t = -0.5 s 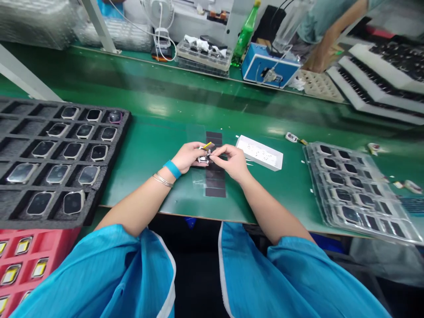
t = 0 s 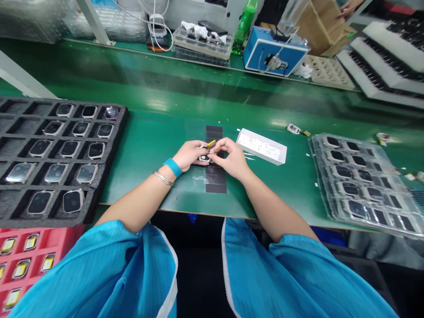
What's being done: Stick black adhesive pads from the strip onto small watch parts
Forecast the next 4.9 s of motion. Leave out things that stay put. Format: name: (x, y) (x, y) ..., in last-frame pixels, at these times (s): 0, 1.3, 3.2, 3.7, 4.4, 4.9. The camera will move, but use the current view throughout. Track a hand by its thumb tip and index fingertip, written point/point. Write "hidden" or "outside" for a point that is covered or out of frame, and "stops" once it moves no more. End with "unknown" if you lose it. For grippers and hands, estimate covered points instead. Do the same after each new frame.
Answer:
small watch part with yellow battery: (205, 156) (205, 151) outside outside stops
small watch part with yellow battery: (293, 129) (293, 129) (286, 108) (235, 134) (215, 145) (215, 144)
left hand: (210, 152)/(210, 149) (205, 147)/(210, 142) (0, 205)/outside (186, 171)/(181, 142) (208, 147)/(211, 135) (207, 151)/(203, 133)
right hand: (207, 154)/(215, 150) (207, 152)/(201, 154) (276, 115)/(283, 107) (231, 131)/(234, 120) (219, 143)/(214, 141) (216, 146)/(210, 143)

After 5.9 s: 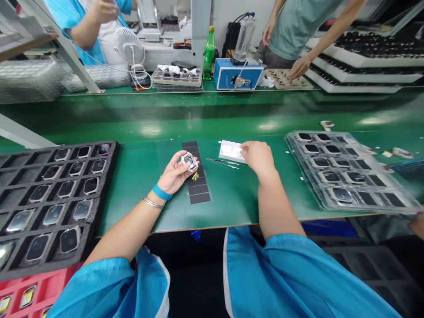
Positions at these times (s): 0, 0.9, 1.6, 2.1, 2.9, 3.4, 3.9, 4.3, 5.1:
small watch part with yellow battery: (190, 162) (189, 163) (194, 173) (197, 177) (189, 158) (193, 162) (193, 164) (189, 163) (195, 167)
left hand: (189, 166)/(185, 154) (189, 166)/(184, 155) (194, 175)/(195, 162) (195, 176)/(200, 166) (193, 156)/(192, 153) (196, 157)/(192, 156) (194, 158)/(192, 157) (193, 158)/(189, 157) (199, 163)/(199, 160)
right hand: (237, 148)/(233, 149) (193, 168)/(193, 162) (198, 170)/(198, 166) (201, 167)/(197, 163) (202, 163)/(200, 164) (201, 166)/(203, 167) (200, 165)/(204, 167) (198, 166)/(201, 169) (196, 168)/(202, 163)

